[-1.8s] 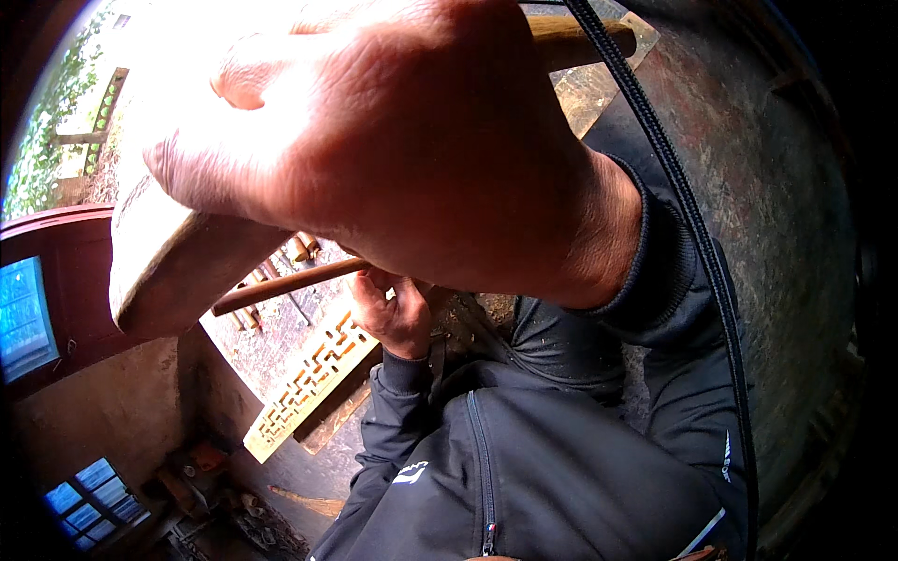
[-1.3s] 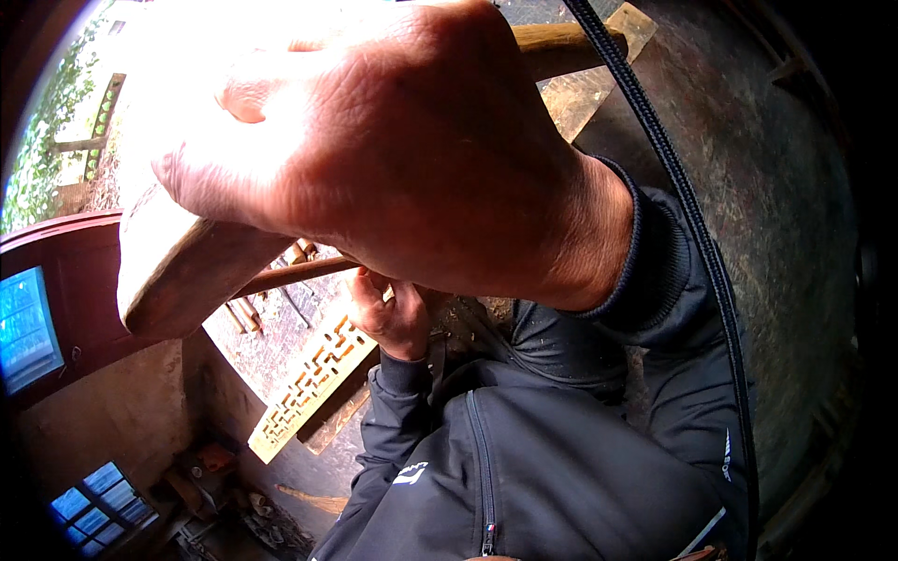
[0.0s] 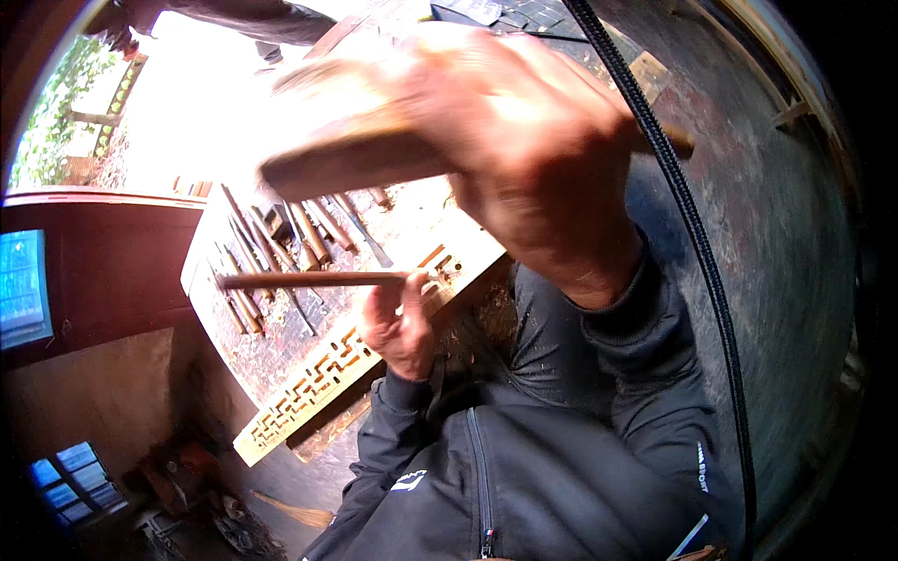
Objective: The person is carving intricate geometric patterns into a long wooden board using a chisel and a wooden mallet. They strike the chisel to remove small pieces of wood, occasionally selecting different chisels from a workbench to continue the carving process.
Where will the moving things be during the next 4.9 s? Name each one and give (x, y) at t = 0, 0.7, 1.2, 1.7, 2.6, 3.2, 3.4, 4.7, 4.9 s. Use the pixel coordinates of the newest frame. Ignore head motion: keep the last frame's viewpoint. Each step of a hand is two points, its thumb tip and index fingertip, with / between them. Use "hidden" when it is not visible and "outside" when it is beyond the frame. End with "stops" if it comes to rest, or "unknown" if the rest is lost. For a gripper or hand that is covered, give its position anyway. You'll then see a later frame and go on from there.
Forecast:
wooden mallet: (368, 140) (474, 163) (472, 165) (470, 166) (466, 167) (466, 167) (467, 167) (300, 170) (335, 225)
long wooden-handled chisel: (326, 279) (360, 327) (361, 330) (360, 332) (358, 328) (356, 327) (357, 327) (393, 240) (411, 238)
left hand: (407, 279)/(401, 272) (431, 278)/(430, 263) (431, 278)/(427, 268) (429, 280)/(426, 269) (429, 279)/(425, 266) (430, 280)/(425, 268) (428, 279)/(424, 268) (435, 256)/(439, 247) (444, 257)/(443, 245)
right hand: (435, 121)/(373, 77) (517, 174)/(485, 114) (512, 177)/(483, 115) (510, 178)/(482, 117) (507, 181)/(478, 122) (503, 185)/(478, 123) (505, 184)/(478, 123) (388, 144)/(297, 82) (390, 175)/(315, 122)

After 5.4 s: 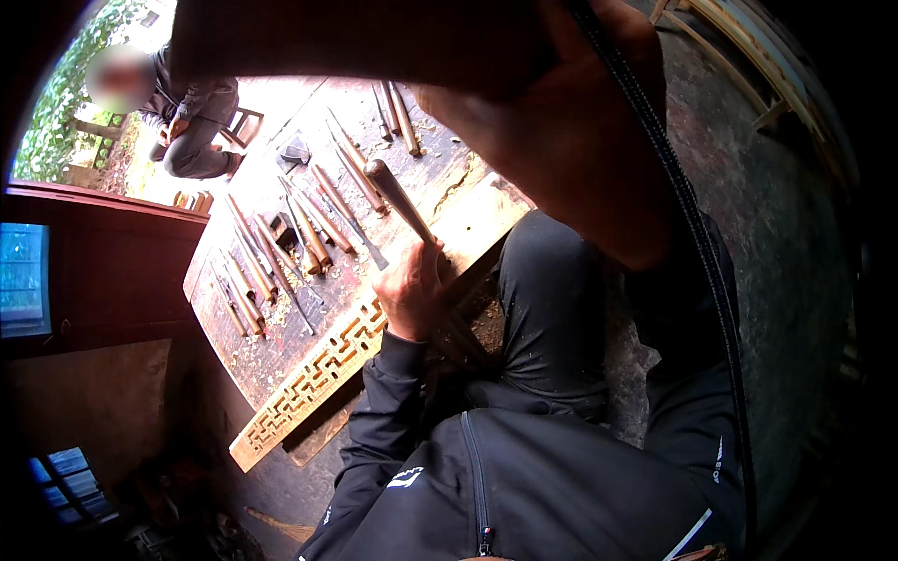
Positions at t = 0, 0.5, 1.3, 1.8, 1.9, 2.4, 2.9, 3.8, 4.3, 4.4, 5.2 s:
wooden mallet: (351, 35) (382, 132) (456, 118) (477, 169) (475, 170) (470, 175) (470, 176) (469, 173) (470, 173) (469, 173) (316, 99)
long wooden-handled chisel: (404, 205) (406, 215) (386, 253) (335, 282) (325, 266) (338, 298) (343, 303) (341, 298) (341, 296) (341, 297) (386, 231)
left hand: (439, 248)/(433, 246) (432, 256)/(433, 250) (437, 254)/(433, 251) (407, 272)/(400, 268) (404, 273)/(393, 267) (421, 274)/(403, 264) (418, 274)/(405, 264) (422, 275)/(406, 261) (426, 275)/(410, 261) (426, 272)/(410, 259) (431, 248)/(428, 243)
right hand: (401, 108)/(341, 51) (425, 40)/outside (510, 132)/(467, 63) (510, 179)/(491, 125) (508, 183)/(488, 127) (510, 189)/(481, 131) (510, 192)/(481, 134) (485, 181)/(479, 134) (485, 181)/(479, 135) (487, 179)/(480, 136) (438, 106)/(365, 48)

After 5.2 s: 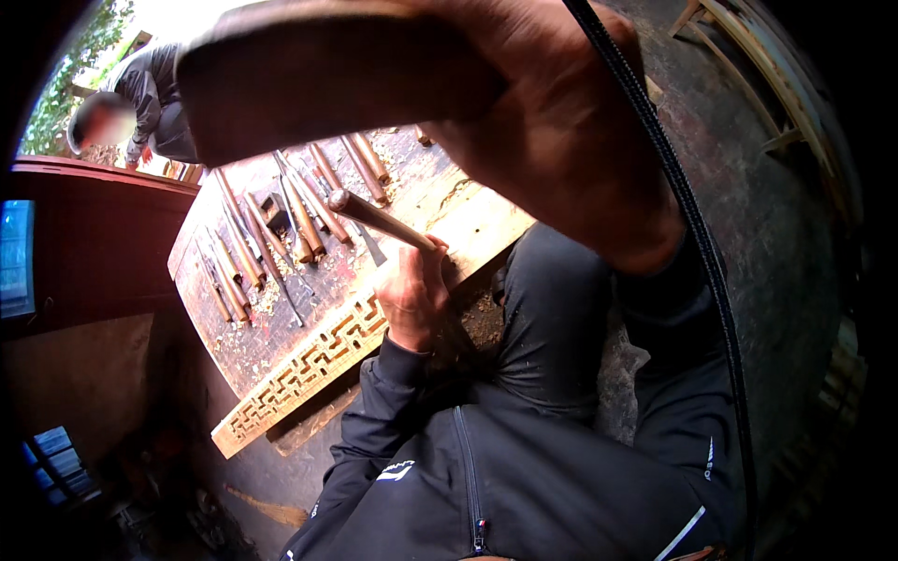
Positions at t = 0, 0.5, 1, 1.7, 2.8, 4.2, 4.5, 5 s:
wooden mallet: (330, 81) (416, 168) (502, 169) (499, 185) (529, 145) (550, 139) (564, 138) (540, 155)
long wooden-handled chisel: (387, 224) (436, 226) (326, 237) (353, 280) (507, 227) (417, 168) (411, 158) (411, 158)
left hand: (434, 246)/(432, 241) (446, 247)/(439, 241) (402, 243)/(398, 241) (430, 266)/(426, 255) (455, 264)/(451, 242) (363, 127)/(365, 119) (322, 146)/(325, 136) (300, 222)/(301, 225)
right hand: (472, 103)/(401, 25) (508, 120)/(415, 72) (531, 182)/(526, 126) (536, 199)/(512, 140) (515, 156)/(517, 65) (522, 168)/(564, 112) (528, 173)/(569, 117) (518, 174)/(549, 122)

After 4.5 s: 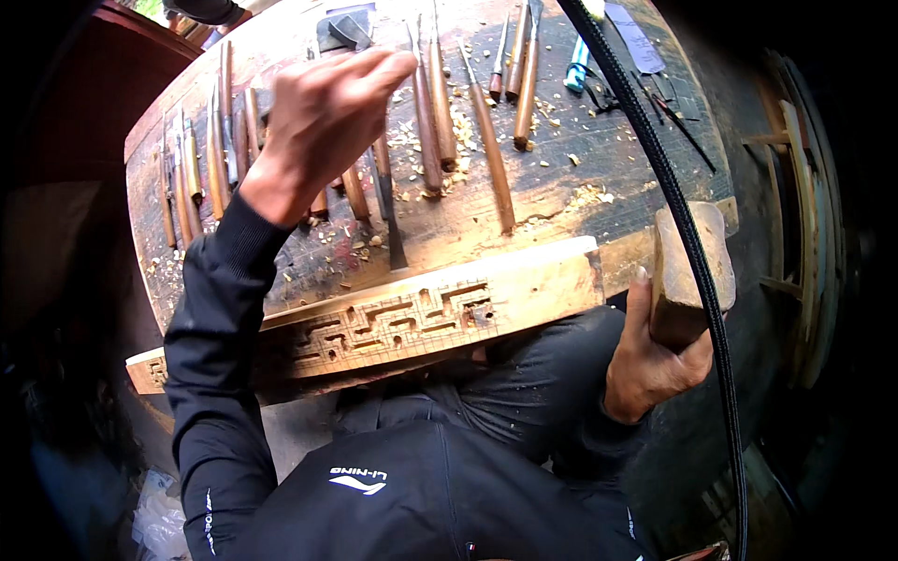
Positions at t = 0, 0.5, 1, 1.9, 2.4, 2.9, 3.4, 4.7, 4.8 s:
wooden mallet: (690, 269) (657, 263) (650, 254) (643, 250) (638, 250) (645, 257) (642, 257) (615, 276) (657, 267)
wooden-handled chisel with a fine tip: (254, 129) (254, 129) (254, 129) (269, 140) (159, 107) (196, 252) (330, 304) (419, 307) (459, 256)
left hand: (395, 73)/(408, 63) (310, 158)/(310, 162) (299, 182)/(294, 179) (286, 185)/(274, 197) (236, 108)/(223, 98) (333, 240)/(322, 223) (456, 304)/(446, 288) (484, 302)/(479, 292) (486, 293)/(480, 281)
right hand: (633, 270)/(708, 254) (623, 264)/(686, 240) (624, 261)/(680, 233) (620, 259)/(676, 227) (611, 261)/(668, 228) (614, 267)/(683, 232) (592, 271)/(675, 231) (610, 279)/(686, 231) (640, 279)/(741, 230)

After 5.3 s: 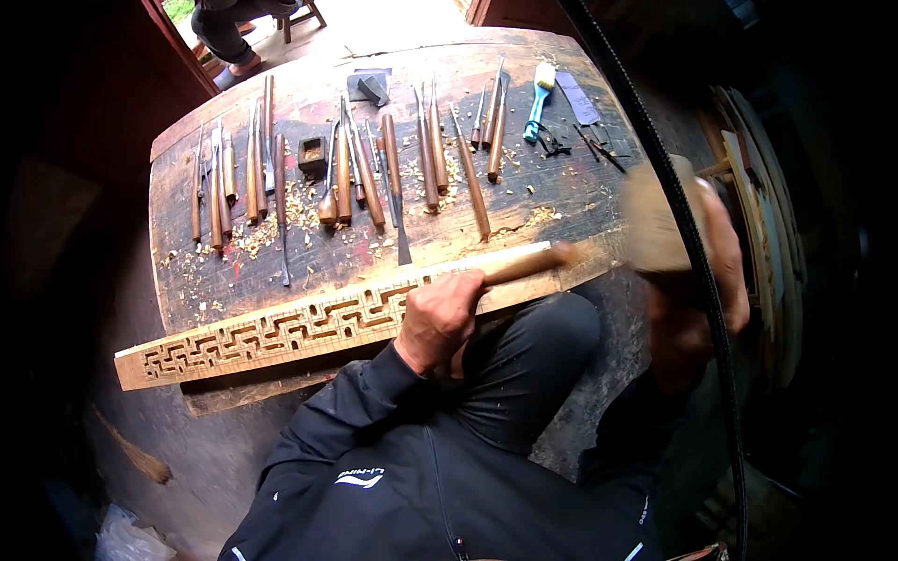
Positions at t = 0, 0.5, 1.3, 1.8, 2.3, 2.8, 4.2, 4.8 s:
wooden mallet: (662, 224) (662, 278) (650, 268) (588, 287) (734, 340) (663, 269) (671, 310) (623, 262)
wooden-handled chisel with a fine tip: (522, 264) (407, 238) (448, 265) (500, 300) (554, 302) (548, 301) (528, 292) (534, 283)
left hand: (473, 283)/(475, 276) (461, 279)/(456, 269) (464, 288)/(466, 280) (474, 295)/(480, 287) (483, 299)/(491, 285) (485, 299)/(489, 282) (480, 302)/(485, 285) (479, 297)/(486, 288)
right hand: (639, 245)/(700, 204) (633, 281)/(672, 248) (607, 275)/(661, 239) (604, 281)/(656, 219) (661, 284)/(708, 244) (648, 284)/(713, 231) (638, 289)/(711, 239) (630, 276)/(691, 217)

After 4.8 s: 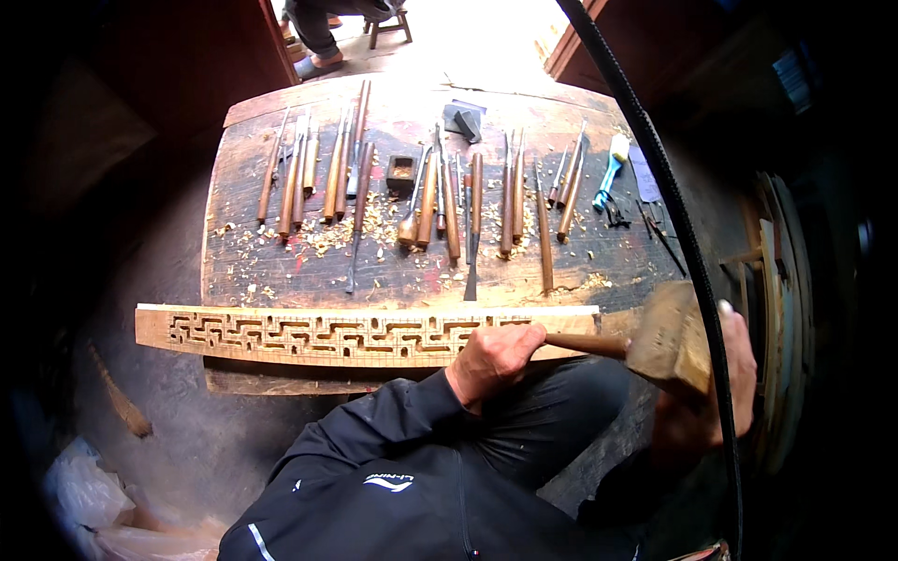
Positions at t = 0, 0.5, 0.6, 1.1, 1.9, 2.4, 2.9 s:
wooden mallet: (673, 341) (767, 441) (662, 342) (703, 367) (607, 330) (600, 328) (596, 325)
wooden-handled chisel with a fine tip: (581, 342) (585, 349) (576, 344) (578, 376) (378, 247) (389, 242) (377, 198)
left hand: (528, 344)/(537, 338) (532, 346)/(538, 341) (531, 344)/(537, 340) (525, 351)/(533, 339) (444, 301)/(438, 290) (450, 299)/(447, 286) (390, 257)/(391, 251)
right hand: (676, 353)/(732, 314) (702, 380)/(760, 341) (676, 359)/(728, 320) (666, 358)/(724, 341) (610, 348)/(633, 309) (609, 351)/(626, 308) (606, 345)/(623, 310)

